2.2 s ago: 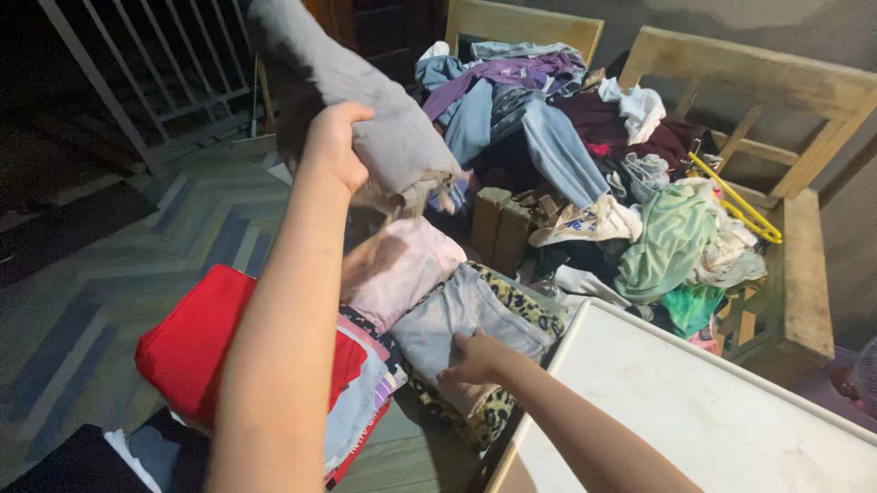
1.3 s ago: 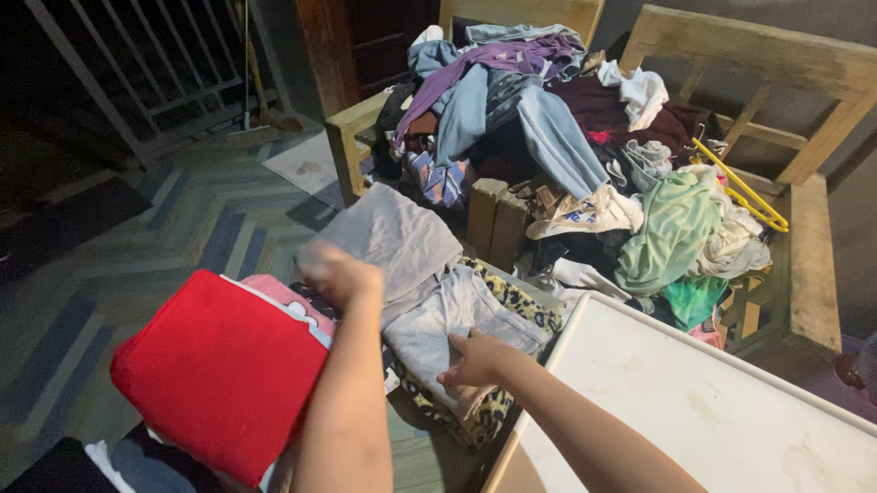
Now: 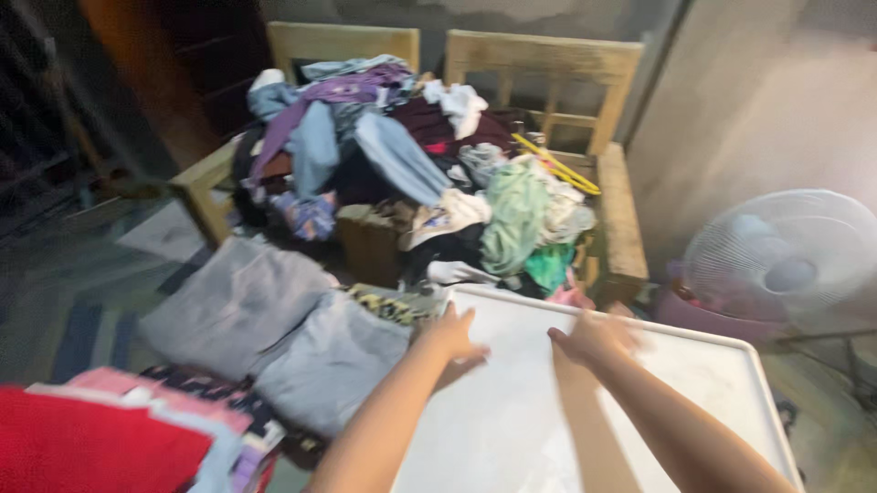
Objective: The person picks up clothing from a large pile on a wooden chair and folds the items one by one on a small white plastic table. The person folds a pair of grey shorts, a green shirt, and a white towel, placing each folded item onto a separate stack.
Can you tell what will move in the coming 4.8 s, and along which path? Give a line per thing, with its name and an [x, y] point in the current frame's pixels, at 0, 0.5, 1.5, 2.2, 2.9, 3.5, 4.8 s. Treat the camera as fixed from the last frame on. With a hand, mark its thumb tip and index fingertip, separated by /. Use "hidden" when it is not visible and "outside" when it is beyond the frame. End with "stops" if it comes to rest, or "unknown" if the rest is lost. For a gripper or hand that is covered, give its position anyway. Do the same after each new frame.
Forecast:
light green shirt: [513, 215] [513, 215] [530, 222] [518, 217] [614, 375] [590, 425] [576, 445]
left hand: [483, 354]/[474, 304] [499, 318]/[478, 298] [530, 172]/[539, 182] [496, 90]/[499, 77] [552, 441]/[548, 444] [522, 393]/[499, 371] [606, 351]/[605, 313]
right hand: [551, 324]/[576, 298] [552, 315]/[593, 290] [558, 317]/[585, 289] [558, 338]/[587, 305] [555, 328]/[574, 299] [709, 399]/[713, 389] [617, 332]/[607, 335]

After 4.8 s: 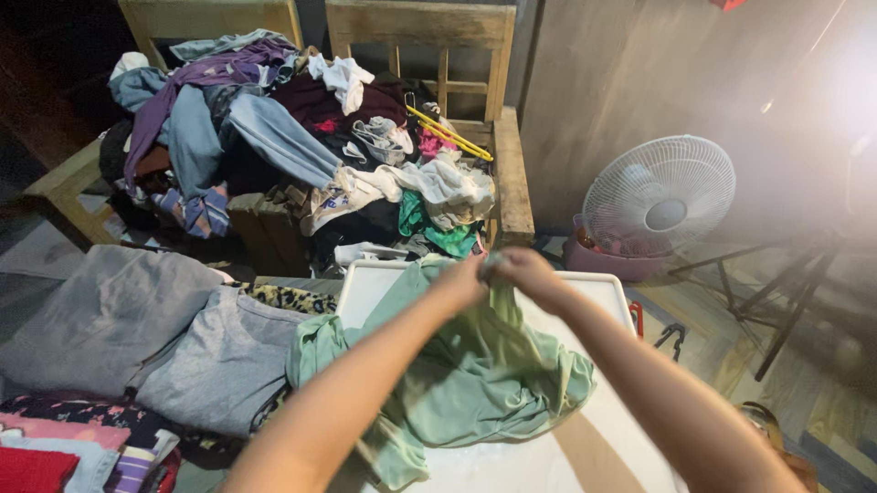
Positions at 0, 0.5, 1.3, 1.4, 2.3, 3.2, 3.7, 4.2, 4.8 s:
light green shirt: [466, 370] [421, 368] [430, 357] [422, 352] [466, 275] [435, 328] [424, 324] [409, 328] [436, 337]
left hand: [488, 285]/[486, 253] [416, 305]/[422, 287] [414, 218]/[453, 233] [393, 193]/[453, 220] [383, 272]/[402, 271] [467, 290]/[465, 270] [418, 244]/[436, 257] [409, 249]/[417, 262] [444, 271]/[450, 269]
right hand: [494, 266]/[489, 272] [483, 278]/[476, 274] [473, 227]/[455, 233] [481, 233]/[485, 229] [746, 120]/[727, 121] [458, 233]/[450, 225] [405, 327]/[396, 315] [442, 291]/[441, 294] [447, 326]/[437, 306]

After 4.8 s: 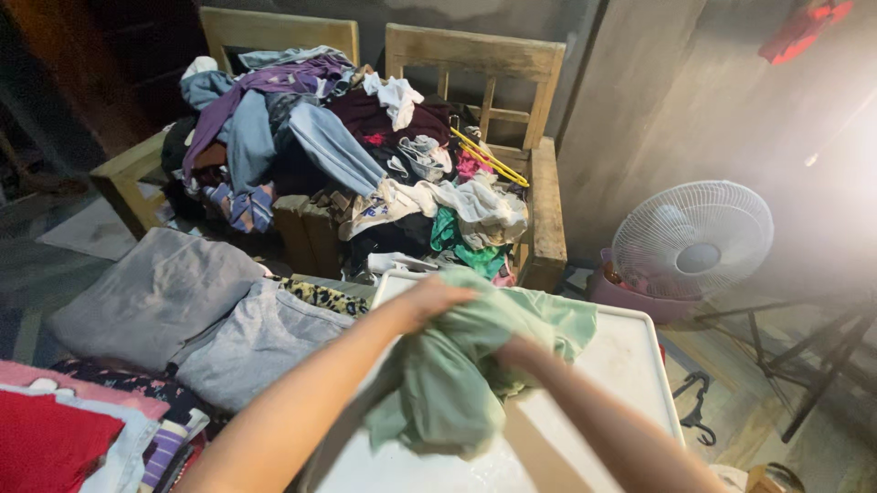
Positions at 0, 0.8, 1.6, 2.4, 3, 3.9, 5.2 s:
light green shirt: [463, 359] [505, 349] [523, 333] [518, 330] [528, 355] [510, 296] [630, 291]
left hand: [477, 294]/[482, 293] [459, 253]/[448, 261] [544, 294]/[533, 288] [560, 199]/[568, 205] [398, 297]/[398, 307] [480, 140]/[539, 182] [497, 260]/[486, 235]
right hand: [475, 349]/[466, 328] [630, 230]/[624, 232] [609, 222]/[596, 206] [569, 240]/[567, 237] [685, 292]/[673, 275] [472, 264]/[462, 263] [798, 201]/[788, 193]

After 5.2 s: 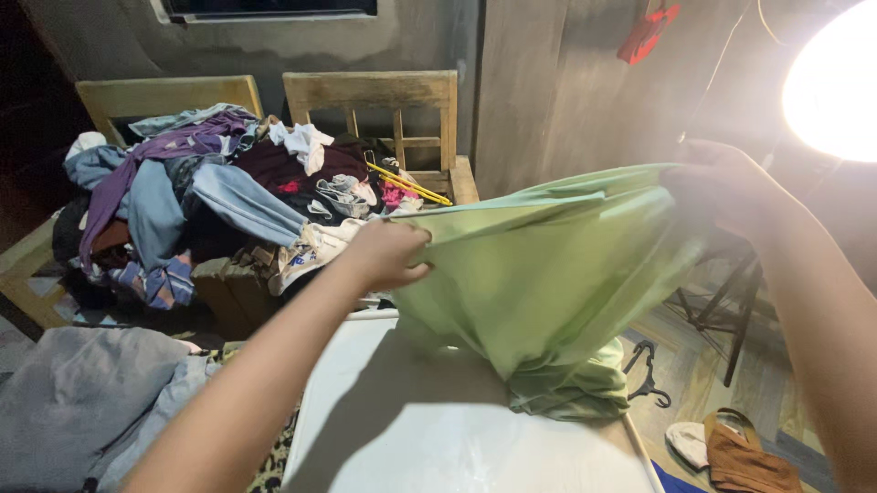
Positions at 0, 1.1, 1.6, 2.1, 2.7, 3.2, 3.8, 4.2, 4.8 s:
light green shirt: [548, 281] [464, 378] [450, 355] [422, 355] [436, 357] [418, 356] [420, 360] [436, 361] [454, 344]
left hand: [423, 275]/[409, 253] [424, 442]/[403, 421] [285, 350]/[291, 336] [352, 415]/[349, 386] [318, 355]/[312, 356] [321, 371]/[314, 375] [319, 375]/[312, 376] [321, 377]/[313, 377] [291, 343]/[288, 341]
right hand: [666, 174]/[658, 168] [568, 343]/[571, 337] [604, 302]/[607, 297] [539, 347]/[533, 324] [599, 282]/[602, 282] [532, 335]/[538, 310] [582, 382]/[581, 374] [597, 377]/[609, 384] [611, 280]/[609, 270]

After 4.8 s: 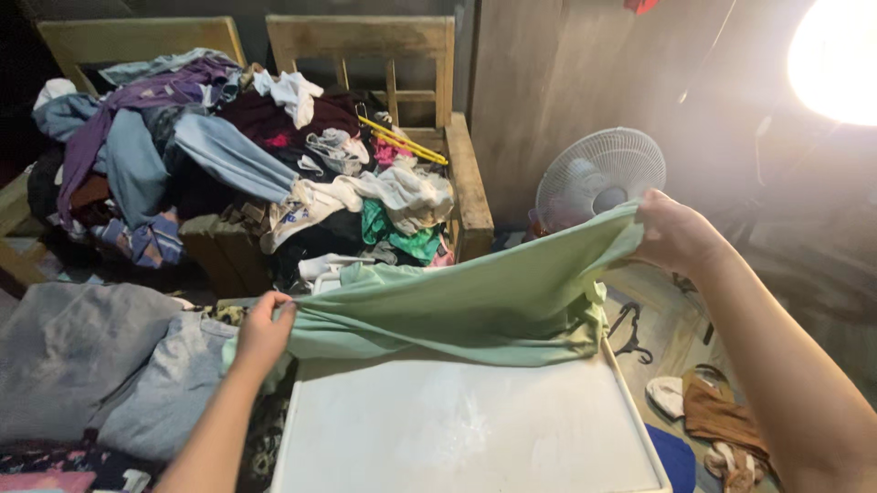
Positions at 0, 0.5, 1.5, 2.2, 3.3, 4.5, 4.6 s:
light green shirt: [459, 304] [464, 299] [459, 328] [459, 332] [438, 273] [464, 208] [454, 200]
left hand: [293, 303]/[290, 301] [291, 280]/[288, 279] [345, 350]/[304, 363] [338, 370]/[298, 370] [166, 271]/[170, 256] [57, 129]/[55, 101] [51, 119]/[54, 99]
right hand: [619, 242]/[617, 232] [635, 180]/[636, 184] [571, 328]/[600, 322] [576, 331]/[594, 331] [705, 144]/[695, 138] [699, 134]/[692, 132] [702, 133]/[696, 131]

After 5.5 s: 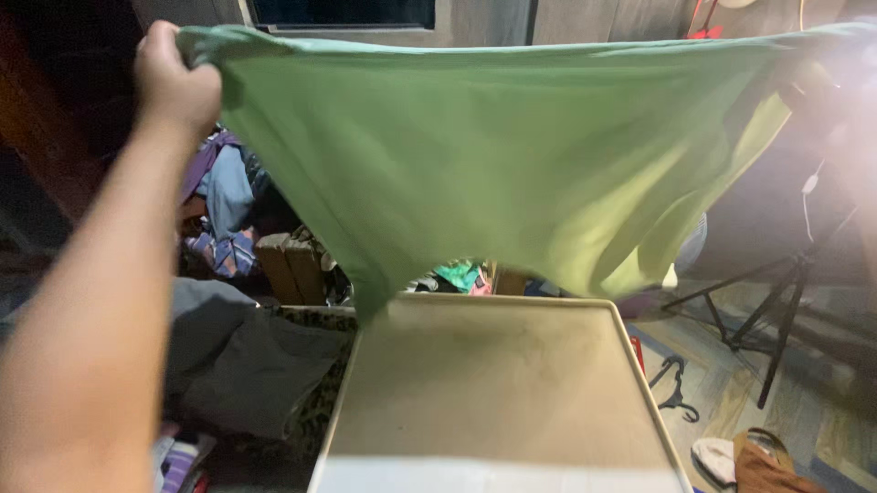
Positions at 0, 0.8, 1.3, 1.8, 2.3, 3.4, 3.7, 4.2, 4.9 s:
light green shirt: [493, 157] [452, 363] [447, 213] [452, 320] [450, 373] [446, 355] [437, 357] [449, 356] [448, 356]
left hand: [195, 72]/[187, 51] [186, 354]/[198, 344] [181, 141]/[167, 123] [156, 347]/[175, 331] [137, 478]/[160, 456] [285, 363]/[283, 340] [231, 372]/[226, 365] [248, 335]/[224, 314] [222, 328]/[216, 323]
right hand: [683, 173]/[683, 170] [678, 310]/[666, 314] [719, 136]/[731, 116] [731, 312]/[712, 299] [756, 396]/[716, 377] [548, 350]/[549, 341] [549, 378]/[544, 358] [554, 370]/[541, 359] [523, 381]/[545, 381]

